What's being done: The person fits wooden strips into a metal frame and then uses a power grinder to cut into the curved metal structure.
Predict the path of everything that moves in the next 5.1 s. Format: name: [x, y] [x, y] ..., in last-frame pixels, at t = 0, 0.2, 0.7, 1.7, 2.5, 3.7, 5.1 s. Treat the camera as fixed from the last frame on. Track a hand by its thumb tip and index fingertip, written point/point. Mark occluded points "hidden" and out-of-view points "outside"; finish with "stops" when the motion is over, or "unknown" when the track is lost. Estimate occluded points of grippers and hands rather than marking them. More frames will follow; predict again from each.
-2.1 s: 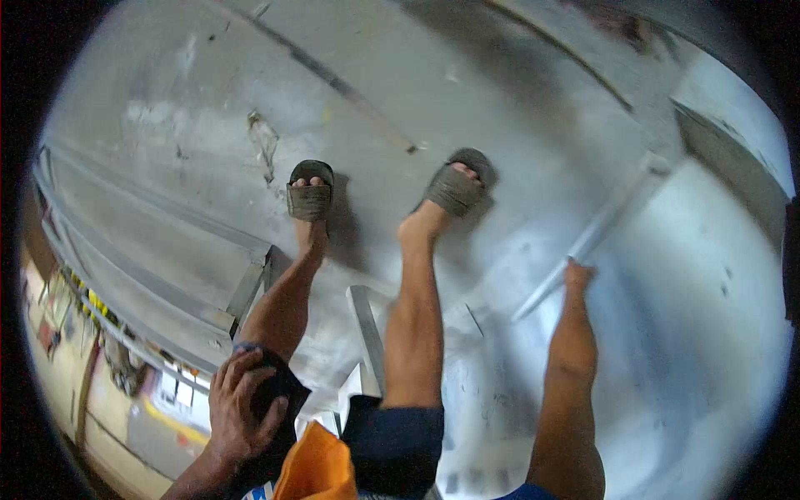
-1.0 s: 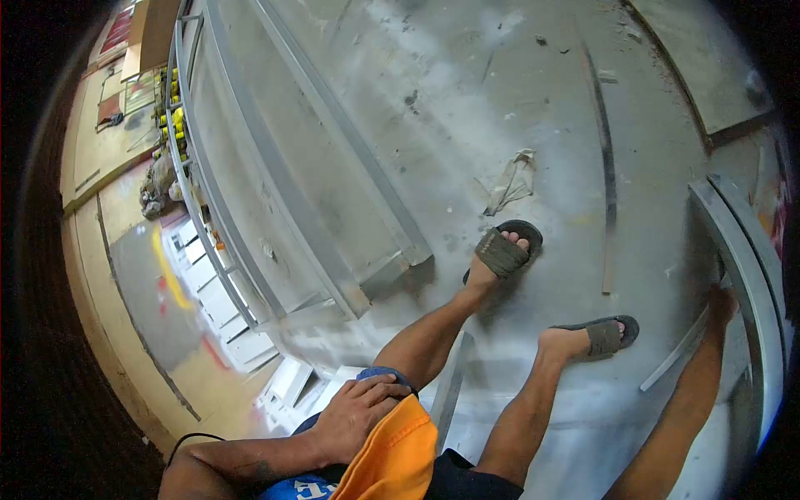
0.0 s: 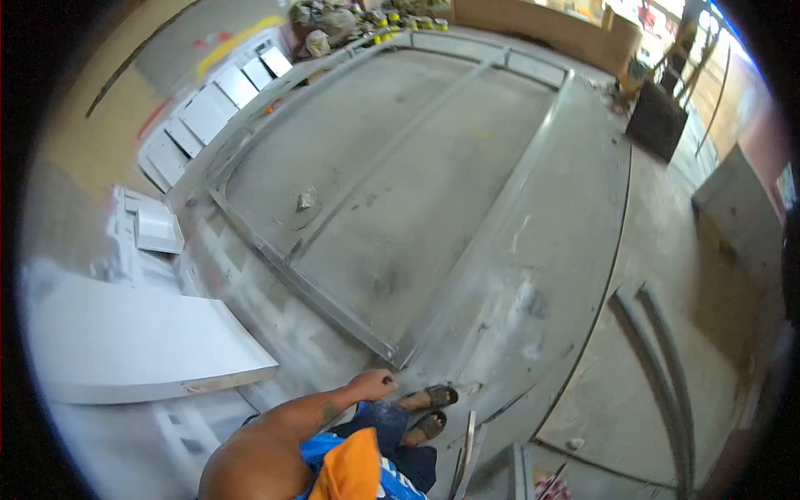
grey-painted wooden strip: [468, 450] [495, 418] [247, 290] [144, 201] [181, 154] [207, 168] [206, 158]
grey-sided wooden strip: hidden [508, 417] [254, 291] [125, 213] [125, 163] [174, 143] [218, 152]
pale wooden strip: hidden hidden hidden hidden hidden [175, 140] [209, 159]
left hand: [395, 387]/[390, 380] [348, 370]/[345, 366] [258, 311]/[284, 300] [129, 198]/[132, 200] [125, 157]/[125, 159] [175, 146]/[175, 146] [207, 157]/[211, 150]
right hand: [447, 498]/[455, 499] [474, 469]/[488, 465] [262, 333]/[270, 317] [164, 191]/[171, 192] [177, 158]/[181, 160] [208, 168]/[213, 170] [202, 158]/[204, 161]

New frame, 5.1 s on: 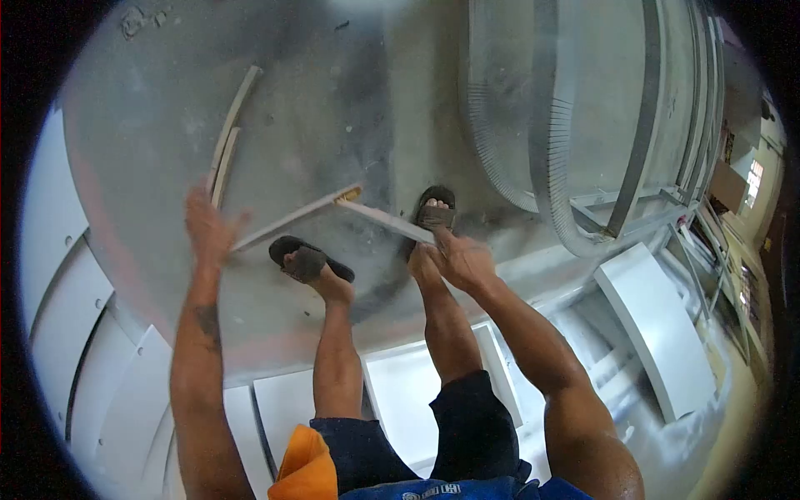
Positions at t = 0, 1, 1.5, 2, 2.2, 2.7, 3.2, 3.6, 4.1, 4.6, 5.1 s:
grey-painted wooden strip: [369, 211] [583, 242] [677, 258] [679, 158] [666, 151] [611, 123] [532, 52] [524, 39] [517, 31] [491, 16] [501, 18]
large curved metal frame: [600, 131] [600, 131] [600, 131] [600, 131] [600, 131] [577, 111] [562, 97] [562, 87] [580, 84] [575, 77] [587, 72]
left hand: [249, 211]/[209, 174] [516, 211]/[491, 204] [690, 252]/[668, 247] [696, 164]/[678, 162] [654, 147]/[628, 132] [582, 106]/[545, 109] [564, 76]/[526, 90] [568, 68]/[522, 89] [576, 42]/[542, 53] [559, 57]/[515, 80] [582, 56]/[529, 77]
right hand: [422, 238]/[436, 227] [563, 300]/[565, 281] [653, 287]/[645, 270] [655, 203]/[637, 193] [683, 190]/[657, 182] [608, 139]/[596, 138] [533, 92]/[532, 94] [528, 78]/[528, 79] [522, 71]/[522, 68] [495, 50]/[494, 45] [505, 50]/[505, 45]

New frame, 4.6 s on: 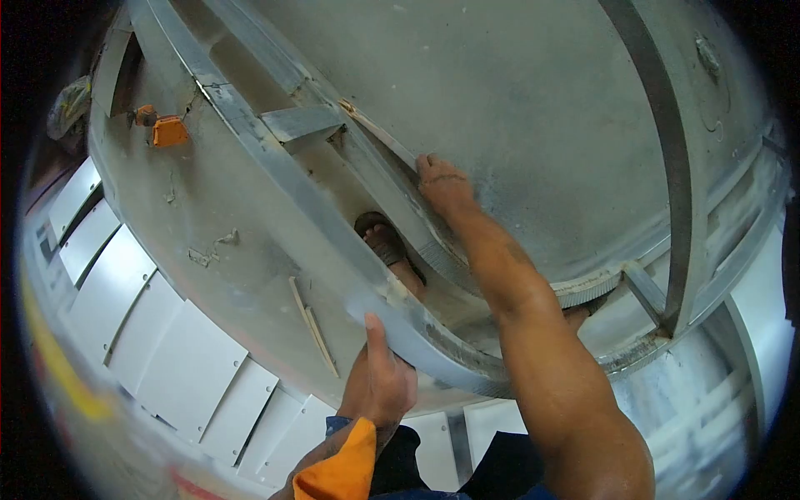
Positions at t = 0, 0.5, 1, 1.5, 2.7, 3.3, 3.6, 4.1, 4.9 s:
grey-painted wooden strip: [390, 142] [392, 148] [393, 152] [383, 151] [375, 143] [375, 149] hidden hidden hidden
pale wooden strip: [322, 343] [322, 343] [322, 343] [322, 343] [322, 343] [322, 343] [322, 343] [322, 343] [319, 321]
large curved metal frame: [519, 162] [519, 165] [520, 162] [520, 165] [520, 163] [518, 157] [590, 133] outside outside
left hand: [359, 317]/[389, 298] [363, 318]/[392, 296] [364, 317]/[389, 302] [363, 318]/[387, 304] [367, 320]/[386, 305] [386, 332]/[395, 334] [361, 314]/[400, 294] [280, 355]/[284, 346] [313, 334]/[299, 326]
right hand: [426, 174]/[426, 161] [425, 180]/[432, 159] [431, 185]/[433, 171] [414, 188]/[413, 175] [398, 157]/[396, 153] [415, 154]/[413, 143] [512, 210]/[513, 196] [496, 438]/[503, 409] [468, 452]/[479, 436]

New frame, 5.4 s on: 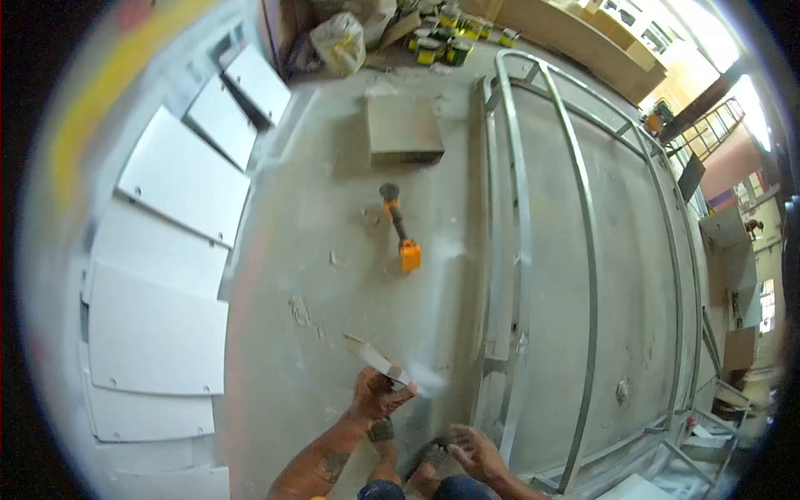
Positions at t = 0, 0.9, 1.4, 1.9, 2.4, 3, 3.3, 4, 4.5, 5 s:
grey-sided wooden strip: [379, 360] [546, 104] [478, 32] [465, 49] [438, 62] [437, 75] [433, 77] [436, 69] [437, 46] [447, 44]
pale wooden strip: [372, 357] [582, 194] [506, 103] [472, 83] [437, 90] [437, 106] [438, 110] [434, 106] [451, 97] [442, 92]
left hand: [414, 384]/[400, 371] [532, 60]/[526, 77] [479, 10]/[476, 17] [453, 35]/[448, 41] [424, 31]/[419, 35] [419, 43]/[414, 47] [404, 40]/[401, 43] [413, 40]/[408, 43] [426, 39]/[419, 41] [441, 33]/[442, 37]
right hand: [451, 447]/[456, 427] [621, 188]/[620, 200] [541, 68]/[540, 83] [493, 57]/[495, 63] [457, 67]/[459, 73] [454, 77]/[460, 87] [453, 79]/[461, 89] [452, 73]/[455, 79] [464, 54]/[468, 60] [448, 50]/[444, 51]

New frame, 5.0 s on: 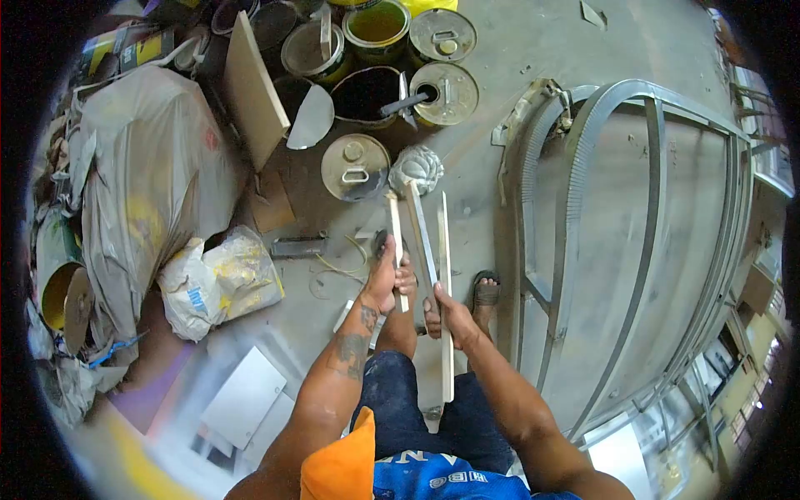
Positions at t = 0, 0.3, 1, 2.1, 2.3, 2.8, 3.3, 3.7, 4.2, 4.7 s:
grey-sided wooden strip: [422, 244] [433, 221] [532, 231] [637, 256] [647, 266] [638, 280] [655, 421] [623, 460] [570, 498] outside
pale wooden strip: [446, 294] [443, 262] [494, 71] stops
left hand: [390, 234]/[405, 258] [428, 239]/[429, 248] [533, 231]/[531, 236] [653, 271]/[641, 269] [656, 283]/[641, 277] [659, 286]/[640, 279] outside/[292, 474] outside [255, 492]/[253, 473] unknown
right hand: [439, 287]/[431, 305] [434, 281]/[426, 296] [551, 241]/[534, 229] [617, 288]/[619, 269] [638, 300]/[632, 277] [624, 309]/[611, 293] [652, 435]/[638, 419] [620, 476]/[625, 452] outside/[587, 488] outside

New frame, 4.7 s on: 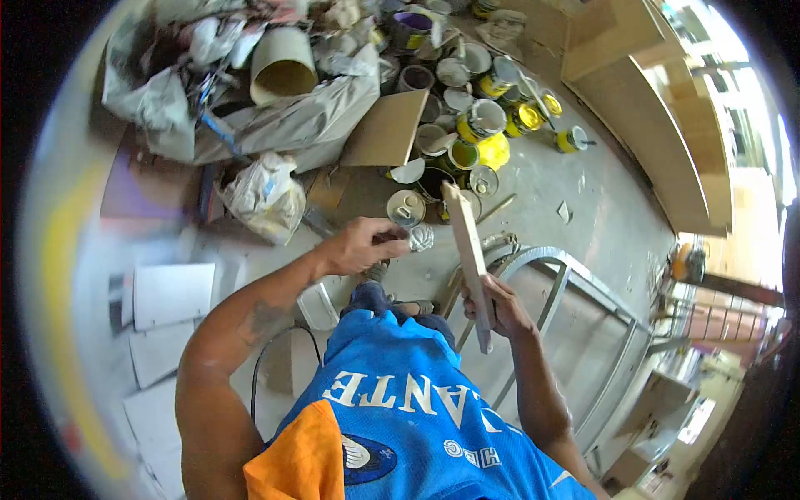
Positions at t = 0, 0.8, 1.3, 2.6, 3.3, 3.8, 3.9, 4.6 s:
grey-sided wooden strip: [470, 260] [445, 274] [426, 267] [519, 300] [545, 374] [527, 377] [512, 372] [503, 340]
left hand: [407, 249]/[404, 238] [426, 248]/[410, 235] [426, 296]/[419, 288] [524, 333]/[509, 323] [549, 375]/[545, 362] [511, 263]/[504, 253] [503, 250]/[501, 237] [505, 263]/[519, 265]
right hand: [482, 281]/[469, 279] [458, 311]/[475, 293] [437, 308]/[452, 292] [512, 331]/[507, 322] [539, 383]/[538, 377] [525, 379]/[521, 381] [511, 373]/[508, 376] [503, 333]/[499, 338]

